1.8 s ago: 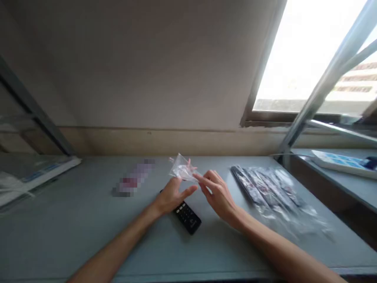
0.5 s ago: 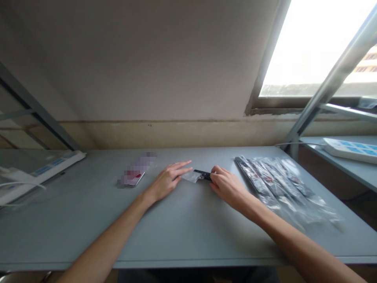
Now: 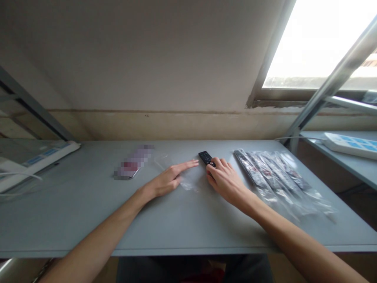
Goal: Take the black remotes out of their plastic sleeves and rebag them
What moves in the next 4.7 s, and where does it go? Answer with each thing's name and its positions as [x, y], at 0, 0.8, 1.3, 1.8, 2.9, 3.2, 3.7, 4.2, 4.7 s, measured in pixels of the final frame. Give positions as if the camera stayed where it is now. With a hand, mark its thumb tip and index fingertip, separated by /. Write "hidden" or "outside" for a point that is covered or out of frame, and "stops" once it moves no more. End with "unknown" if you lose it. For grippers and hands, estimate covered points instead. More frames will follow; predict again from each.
left hand: [178, 179]/[201, 164] [176, 162]/[181, 166] [179, 167]/[184, 170] [193, 176]/[201, 166] [180, 176]/[201, 163] [192, 180]/[201, 169] [193, 178]/[196, 180] [192, 178]/[195, 180] [188, 179]/[197, 178]
right hand: [209, 174]/[208, 174] [204, 170]/[200, 174] [206, 169]/[201, 175] [199, 173]/[204, 180] [204, 175]/[201, 185] [200, 178]/[191, 180] [192, 195]/[183, 195] [195, 194]/[186, 193] [197, 189]/[184, 186]

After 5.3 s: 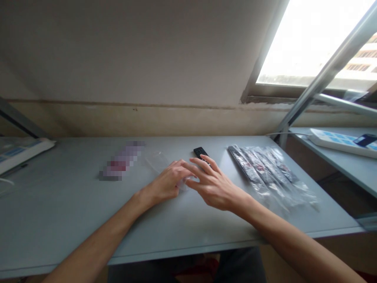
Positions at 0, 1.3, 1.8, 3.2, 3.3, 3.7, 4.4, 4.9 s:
black remote control: [207, 162] [207, 162] [208, 166] [208, 164] [205, 167] [197, 168] [197, 171] [200, 160]
clear plastic sleeve: [165, 167] [161, 167] [164, 168] [157, 164] [156, 165] [155, 164] [160, 163] [164, 163]
left hand: [179, 181]/[198, 181] [188, 180]/[195, 180] [191, 177]/[194, 177] [182, 169]/[183, 169] [181, 170]/[182, 170] [179, 172]/[184, 172] [191, 180]/[198, 165] [180, 175]/[183, 162]
right hand: [200, 185]/[187, 185] [199, 190]/[185, 188] [212, 160]/[211, 159] [218, 153]/[231, 167] [216, 155]/[228, 170] [213, 159]/[213, 169] [209, 173]/[205, 167] [210, 163]/[206, 165]

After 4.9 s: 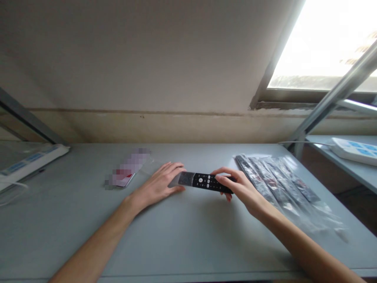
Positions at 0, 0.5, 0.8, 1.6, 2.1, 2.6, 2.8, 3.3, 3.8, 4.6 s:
black remote control: [204, 182] [201, 187] [201, 178] [175, 184] [179, 181] [176, 171] [172, 168] [211, 176] [248, 184] [249, 187]
clear plastic sleeve: [168, 173] [177, 178] [181, 176] [184, 181] [190, 177] [184, 176] [181, 173] [219, 190] [260, 201] [258, 206]
left hand: [185, 187]/[187, 172] [195, 188]/[199, 177] [176, 181]/[187, 167] [182, 183]/[184, 181] [183, 183]/[191, 175] [172, 175]/[188, 163] [169, 170]/[179, 160] [201, 176]/[216, 173] [223, 185]/[251, 178] [199, 193]/[206, 166]
right hand: [216, 178]/[211, 179] [210, 181]/[214, 180] [216, 172]/[223, 169] [202, 193]/[197, 184] [235, 165]/[228, 165] [214, 180]/[210, 183] [259, 149]/[252, 150] [277, 154]/[274, 152] [275, 149]/[269, 151] [221, 178]/[219, 162]

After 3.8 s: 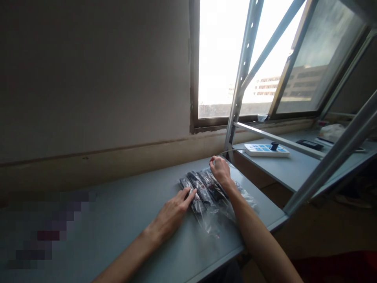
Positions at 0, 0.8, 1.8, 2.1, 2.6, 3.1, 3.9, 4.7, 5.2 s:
black remote control: [192, 197] [193, 198] [193, 198] [193, 198] [193, 198] [193, 198] [190, 198] [185, 192] [184, 191]
clear plastic sleeve: [198, 207] [197, 212] [197, 212] [197, 212] [197, 212] [197, 212] [197, 211] [185, 195] [184, 193]
left hand: [174, 205]/[196, 190] [151, 221]/[156, 191] [138, 214]/[137, 189] [137, 210]/[139, 189] [136, 206]/[135, 188] [135, 207]/[133, 187] [125, 208]/[116, 221] [130, 215]/[113, 230] [131, 220]/[115, 236]
right hand: [212, 161]/[210, 164] [173, 198]/[172, 185] [173, 198]/[164, 185] [176, 189]/[171, 171] [145, 199]/[144, 185] [154, 192]/[156, 177] [182, 189]/[179, 180] [179, 194]/[174, 184] [178, 195]/[173, 186]

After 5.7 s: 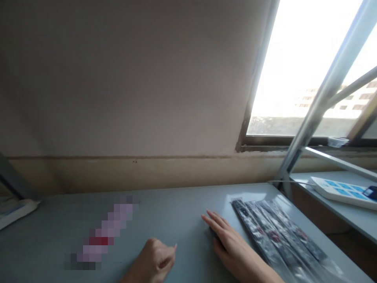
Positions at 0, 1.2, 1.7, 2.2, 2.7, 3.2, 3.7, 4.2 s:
black remote control: [227, 245] [196, 220] [191, 231] [167, 228] [162, 238] [171, 231] [162, 219] [155, 216]
clear plastic sleeve: [231, 252] [188, 217] [183, 226] [174, 214] [185, 205] [196, 212] [211, 200] [194, 214]
left hand: [178, 249]/[161, 266] [163, 213]/[173, 209] [171, 220]/[170, 213] [164, 217]/[165, 211] [170, 226]/[175, 217] [165, 216]/[164, 217] [151, 210]/[147, 212] [143, 209]/[140, 211]
right hand: [219, 242]/[203, 218] [217, 217]/[222, 207] [214, 208]/[210, 216] [196, 168]/[196, 178] [212, 172]/[214, 177] [223, 200]/[223, 206] [236, 195]/[239, 198] [220, 208]/[228, 200]

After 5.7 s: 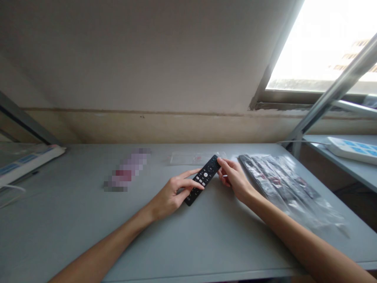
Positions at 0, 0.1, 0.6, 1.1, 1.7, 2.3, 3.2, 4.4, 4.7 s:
black remote control: [203, 179] [202, 181] [203, 196] [207, 200] stops
black remote in a plastic sleeve: [254, 175] [254, 175] [254, 175] [254, 175] [254, 175] [254, 175] [254, 175] [247, 181] [247, 182]
left hand: [194, 187]/[205, 192] [193, 190]/[205, 194] [195, 193]/[209, 186] [193, 195]/[207, 191] [191, 195]/[206, 190] [190, 195]/[205, 190] [190, 195]/[205, 189] [188, 188]/[199, 187] [185, 185]/[196, 186]
right hand: [217, 158]/[220, 170] [216, 159]/[219, 170] [209, 169]/[212, 177] [209, 176]/[205, 174] [209, 177]/[204, 173] [210, 177]/[203, 175] [263, 215]/[255, 194] [254, 200]/[251, 186] [257, 200]/[254, 196]

